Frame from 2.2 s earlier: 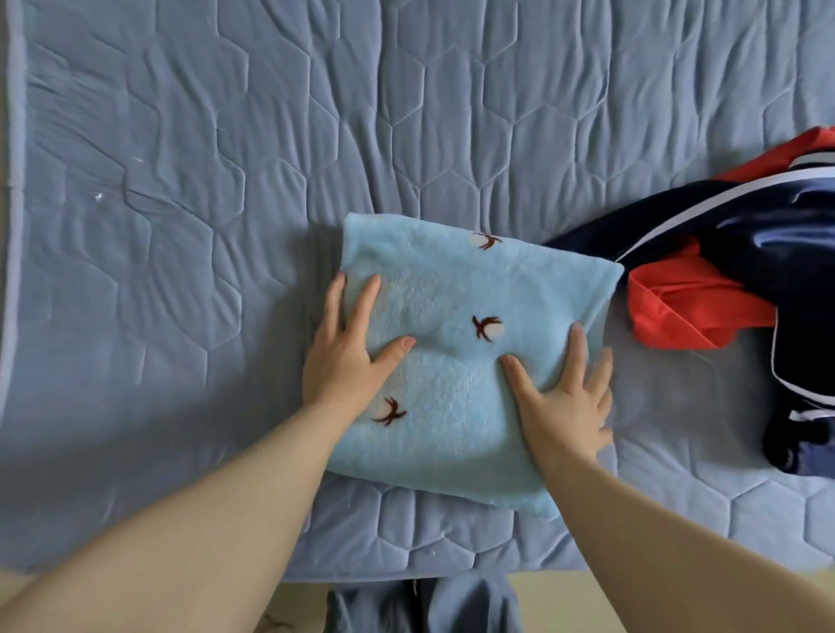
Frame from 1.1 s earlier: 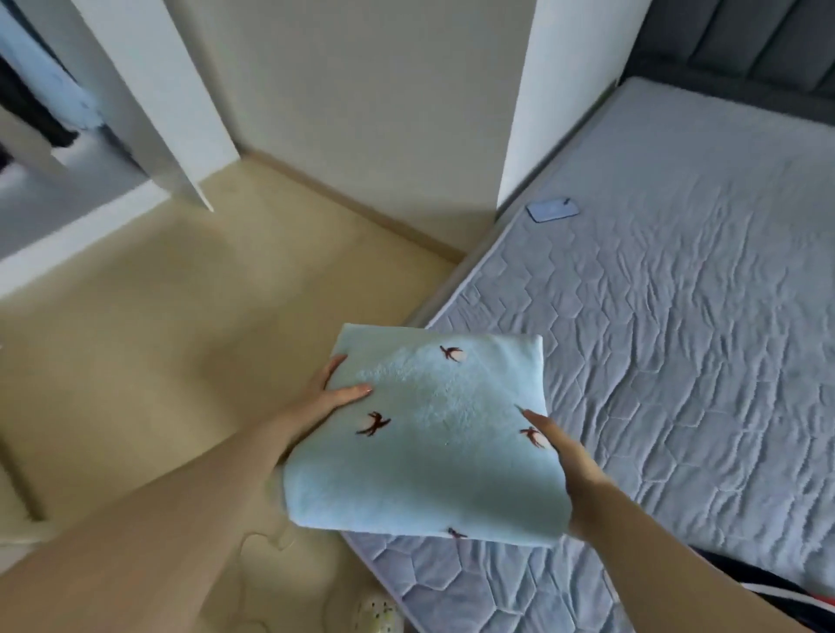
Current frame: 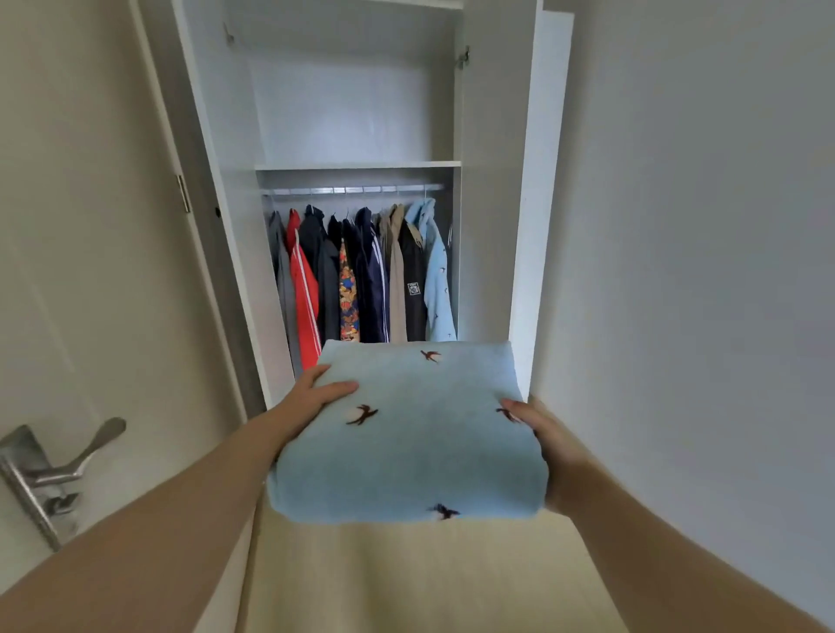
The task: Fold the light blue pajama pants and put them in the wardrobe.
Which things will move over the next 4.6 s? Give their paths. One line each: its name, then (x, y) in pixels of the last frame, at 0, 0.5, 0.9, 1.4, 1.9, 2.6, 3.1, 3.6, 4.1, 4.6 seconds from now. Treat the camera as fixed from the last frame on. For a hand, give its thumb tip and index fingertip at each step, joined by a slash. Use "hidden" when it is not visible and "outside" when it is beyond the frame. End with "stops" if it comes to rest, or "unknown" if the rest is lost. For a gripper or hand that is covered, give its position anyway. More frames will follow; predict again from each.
light blue patterned pajama pants: (411, 431) (393, 256) (369, 210) (327, 150) (314, 130) (299, 147) (295, 148) (288, 148) (288, 142) (297, 149)
left hand: (365, 386)/(338, 366) (343, 239)/(330, 238) (328, 199)/(326, 199) (298, 137)/(301, 137) (284, 114)/(285, 111) (272, 135)/(262, 128) (278, 135)/(278, 142) (270, 138)/(268, 141) (285, 142)/(283, 135) (356, 185)/(356, 181)
right hand: (497, 407)/(480, 403) (441, 235)/(428, 246) (404, 192)/(400, 199) (357, 135)/(352, 142) (341, 118)/(338, 124) (328, 129)/(330, 126) (310, 136)/(308, 138) (304, 137)/(302, 140) (303, 142)/(305, 139) (374, 194)/(372, 191)

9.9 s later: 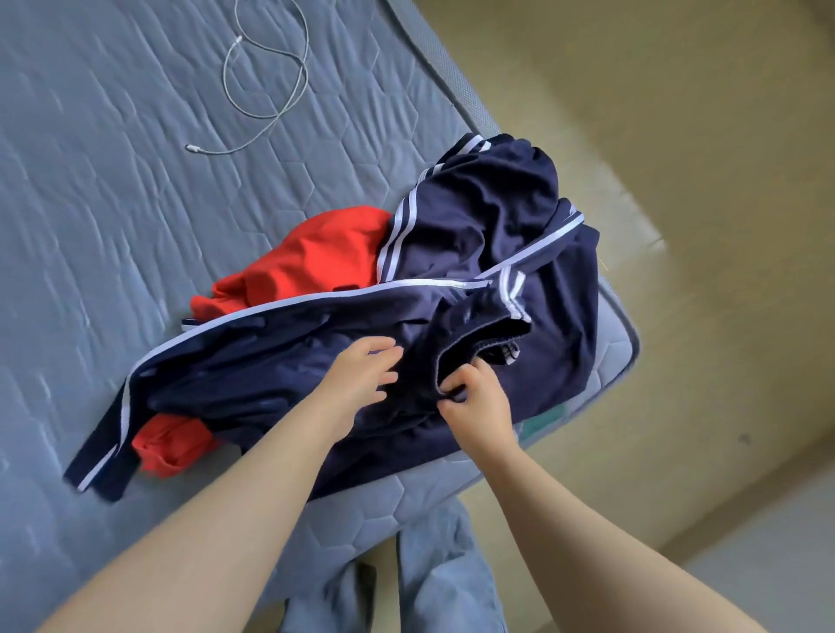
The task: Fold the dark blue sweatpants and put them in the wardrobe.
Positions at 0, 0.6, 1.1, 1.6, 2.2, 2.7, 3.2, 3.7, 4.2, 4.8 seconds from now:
dark blue sweatpants with white stripes: (333, 342) (315, 350) (307, 352) (194, 425) hidden hidden hidden hidden hidden hidden
left hand: (399, 346)/(399, 339) (347, 417)/(350, 401) (340, 384)/(330, 367) outside unknown
right hand: (445, 401)/(442, 393) (445, 387)/(480, 386) (421, 393)/(422, 423) (99, 326)/(96, 409) unknown

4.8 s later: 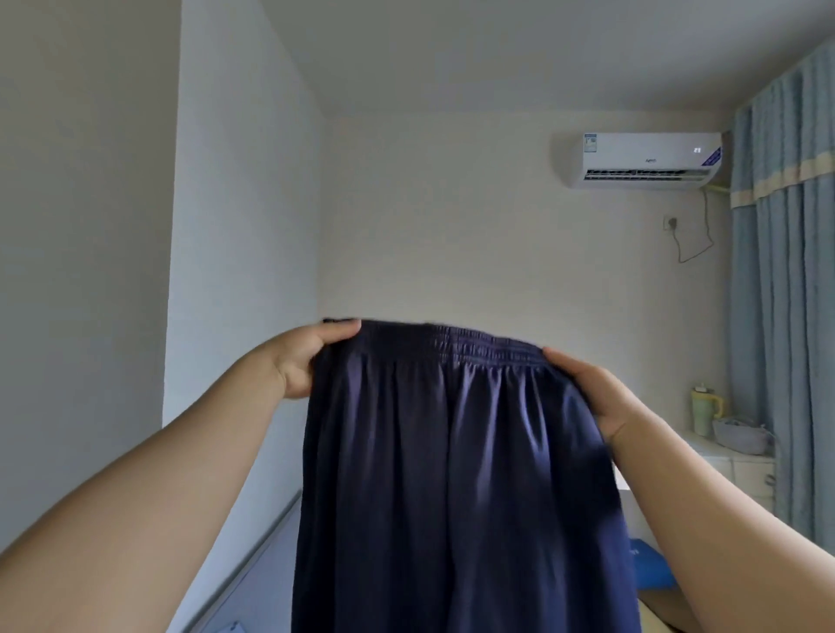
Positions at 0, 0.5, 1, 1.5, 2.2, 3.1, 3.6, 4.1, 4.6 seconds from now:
dark blue sweatpants with white stripes: (459, 496) (453, 511) (441, 516) (417, 513) (428, 537) (251, 587) (229, 507) (174, 612) outside
left hand: (370, 325)/(379, 342) (438, 353)/(426, 358) (454, 351)/(462, 356) (396, 369)/(400, 338) (393, 412)/(395, 348) (240, 439)/(233, 433) (223, 344)/(209, 328) (147, 522)/(143, 500) outside
right hand: (528, 354)/(510, 371) (475, 357)/(477, 362) (493, 315)/(451, 357) (464, 355)/(461, 338) (428, 415)/(425, 400) (296, 448)/(299, 456) (296, 352)/(285, 353) (260, 516)/(245, 526) outside

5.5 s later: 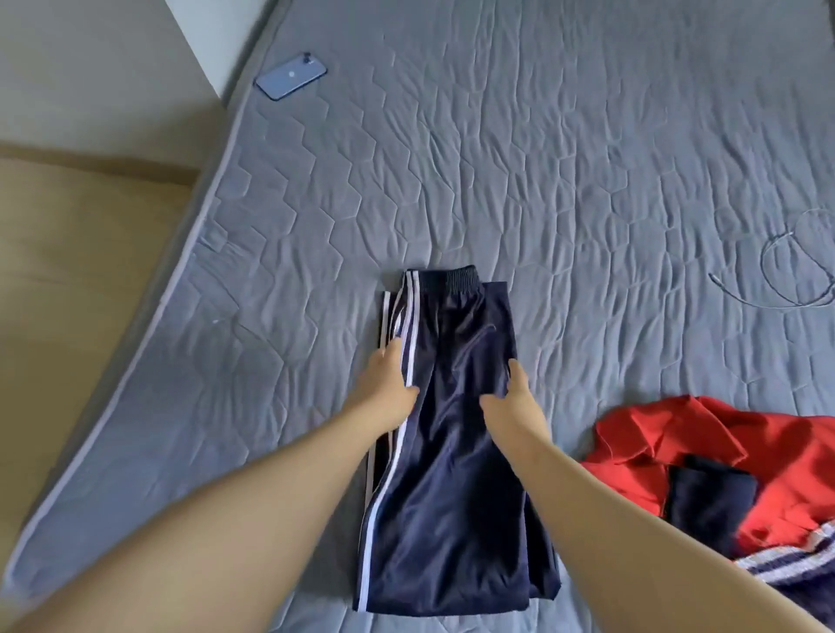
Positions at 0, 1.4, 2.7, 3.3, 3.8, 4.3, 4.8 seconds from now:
dark blue sweatpants with white stripes: (453, 450) (459, 442) (454, 465) (454, 472) (453, 460) (451, 559) (475, 533)
left hand: (412, 381)/(398, 335) (434, 585)/(423, 559) (388, 624)/(381, 630) (372, 608)/(388, 558) (379, 620)/(420, 568) outside (406, 467)/(414, 474)
right hand: (491, 396)/(510, 352) (513, 594)/(536, 612) (523, 624)/(527, 626) (532, 617)/(552, 561) outside/(474, 568) outside (546, 490)/(547, 483)

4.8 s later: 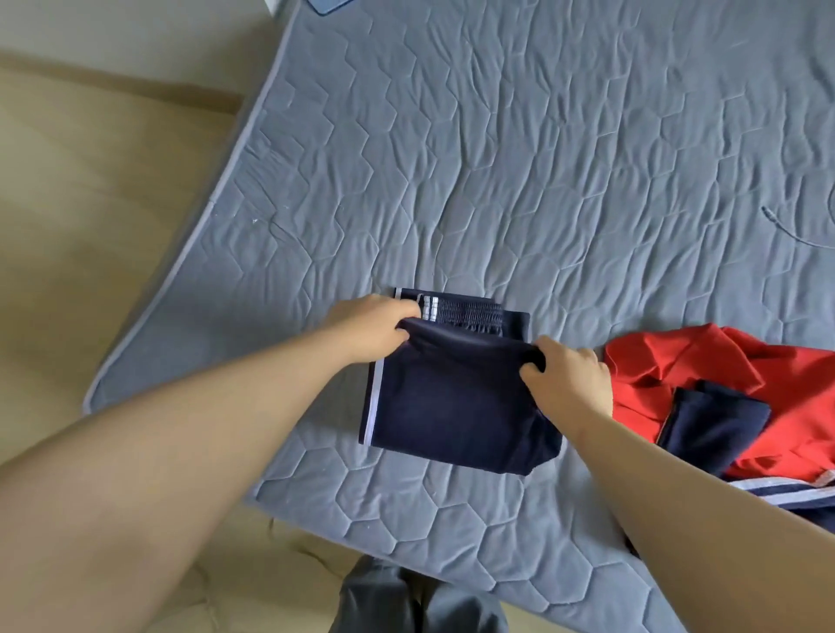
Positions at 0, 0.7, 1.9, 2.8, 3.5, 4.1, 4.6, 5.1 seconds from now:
dark blue sweatpants with white stripes: (459, 389) (458, 369) (225, 329) hidden hidden hidden hidden hidden
left hand: (402, 325)/(408, 331) (428, 373)/(420, 329) (113, 279)/(74, 227) unknown
right hand: (532, 361)/(535, 358) (473, 393)/(504, 346) (302, 264)/(305, 165) unknown

